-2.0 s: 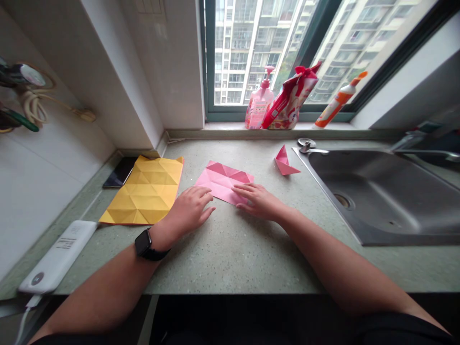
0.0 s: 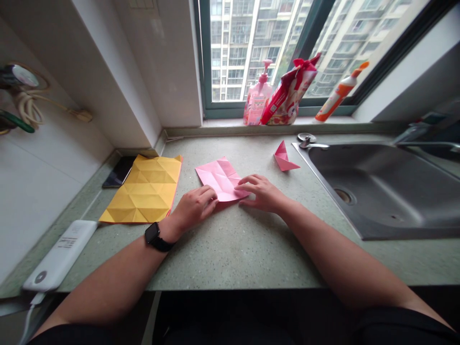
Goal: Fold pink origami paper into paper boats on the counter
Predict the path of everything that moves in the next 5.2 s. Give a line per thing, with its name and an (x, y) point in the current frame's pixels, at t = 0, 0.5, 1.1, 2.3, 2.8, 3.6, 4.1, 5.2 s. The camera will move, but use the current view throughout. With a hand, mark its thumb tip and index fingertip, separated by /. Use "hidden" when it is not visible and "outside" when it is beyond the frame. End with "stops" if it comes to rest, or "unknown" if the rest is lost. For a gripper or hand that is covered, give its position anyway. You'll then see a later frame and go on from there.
left hand: (217, 200)/(216, 204) (208, 199)/(217, 196) (213, 192)/(212, 184) (221, 206)/(228, 201) (223, 212)/(231, 202) (227, 211)/(232, 199) (226, 210)/(229, 205) (214, 206)/(216, 207)
right hand: (239, 201)/(234, 194) (241, 191)/(237, 192) (242, 191)/(239, 186) (233, 202)/(226, 201) (233, 202)/(226, 202) (242, 186)/(235, 182) (231, 200)/(225, 199) (247, 185)/(242, 186)

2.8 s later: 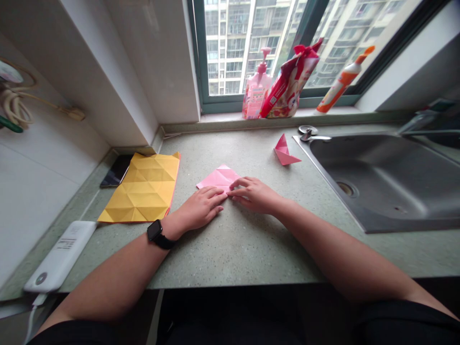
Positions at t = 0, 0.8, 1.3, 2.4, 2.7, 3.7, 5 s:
creased pink origami paper: (220, 181) (220, 181) (220, 181) (220, 183) (219, 183) (207, 178) (217, 188)
left hand: (223, 209)/(231, 198) (227, 208)/(232, 195) (226, 206)/(229, 201) (213, 203)/(215, 204) (209, 194)/(212, 191) (211, 194)/(213, 195) (217, 204)/(221, 197)
right hand: (233, 199)/(225, 199) (242, 182)/(234, 179) (231, 197)/(224, 196) (246, 180)/(242, 182) (239, 189)/(231, 187) (242, 183)/(238, 165) (240, 189)/(232, 184)

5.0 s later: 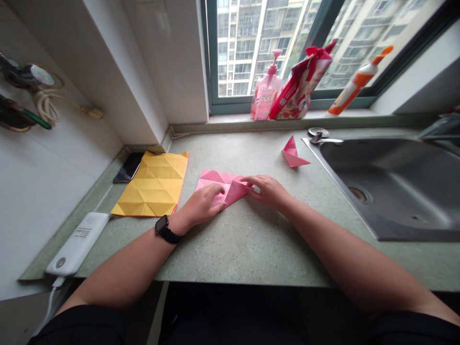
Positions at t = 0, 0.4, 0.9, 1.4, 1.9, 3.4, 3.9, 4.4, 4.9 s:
creased pink origami paper: (224, 187) (225, 187) (223, 185) (224, 186) (223, 186) (226, 186) (232, 185) stops
left hand: (223, 203)/(228, 196) (225, 202)/(230, 201) (228, 200)/(232, 198) (224, 206)/(228, 211) (225, 209)/(226, 215) (226, 213)/(230, 211) (219, 204)/(230, 198) (216, 199)/(222, 199) (215, 197)/(229, 196)
right hand: (246, 189)/(239, 184) (244, 185)/(237, 179) (239, 202)/(232, 201) (238, 215)/(229, 206) (235, 217)/(226, 209) (238, 200)/(230, 199) (245, 192)/(242, 195) (247, 188)/(245, 193) (248, 189)/(245, 192)

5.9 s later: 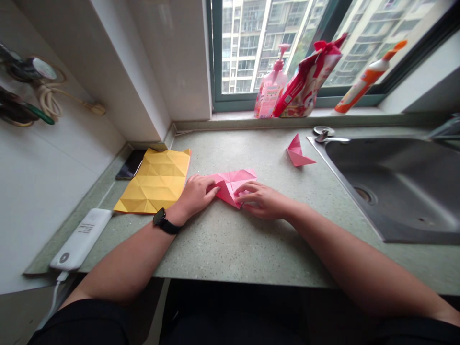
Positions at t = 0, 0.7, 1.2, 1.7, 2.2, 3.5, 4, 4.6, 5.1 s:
left hand: (219, 188)/(213, 193) (228, 204)/(235, 199) (232, 213)/(236, 209) (224, 201)/(228, 199) (210, 187)/(211, 185) (219, 194)/(219, 192) (233, 213)/(240, 192) (222, 202)/(220, 185) (217, 191)/(209, 174)
right hand: (245, 207)/(236, 209) (241, 202)/(232, 190) (241, 202)/(233, 197) stops

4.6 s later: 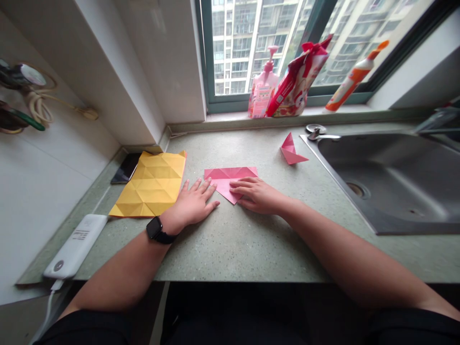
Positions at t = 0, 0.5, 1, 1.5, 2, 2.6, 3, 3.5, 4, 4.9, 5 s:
creased pink origami paper: (231, 183) (231, 183) (230, 182) (231, 182) (228, 182) (227, 194) (231, 200) (227, 195) stops
left hand: (218, 202)/(216, 186) (213, 192)/(205, 175) (230, 221)/(237, 201) (225, 209)/(228, 193) (217, 194)/(215, 184) (218, 197)/(224, 199) (218, 202)/(231, 206) (230, 218)/(235, 190) (215, 204)/(223, 201) (214, 195)/(214, 194) (213, 194)/(216, 187)
right hand: (237, 203)/(227, 195) (237, 202)/(227, 194) (236, 199)/(226, 190) (233, 199)/(225, 187) (237, 203)/(230, 193) (248, 185)/(234, 179) (240, 187)/(234, 189) (236, 203)/(233, 202) (243, 199)/(236, 200) (244, 191)/(235, 183) (245, 190)/(235, 181)

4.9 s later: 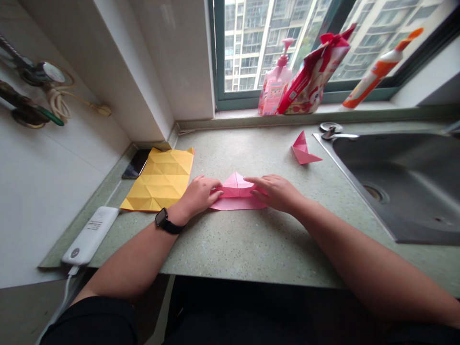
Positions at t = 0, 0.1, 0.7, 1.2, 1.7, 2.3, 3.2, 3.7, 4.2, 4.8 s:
left hand: (222, 193)/(222, 192) (221, 192)/(224, 185) (215, 190)/(222, 185) (228, 202)/(238, 197) (232, 203)/(237, 192) (234, 208)/(238, 195) (236, 207)/(240, 190) (227, 199)/(227, 197) (216, 206)/(210, 199) (220, 190)/(222, 193)
right hand: (252, 190)/(243, 181) (253, 189)/(243, 179) (255, 188)/(245, 187) (253, 194)/(249, 198) (244, 201)/(235, 197) (260, 195)/(257, 199) (245, 197)/(237, 196) (244, 196)/(237, 195) (244, 201)/(236, 195) (243, 204)/(237, 193)

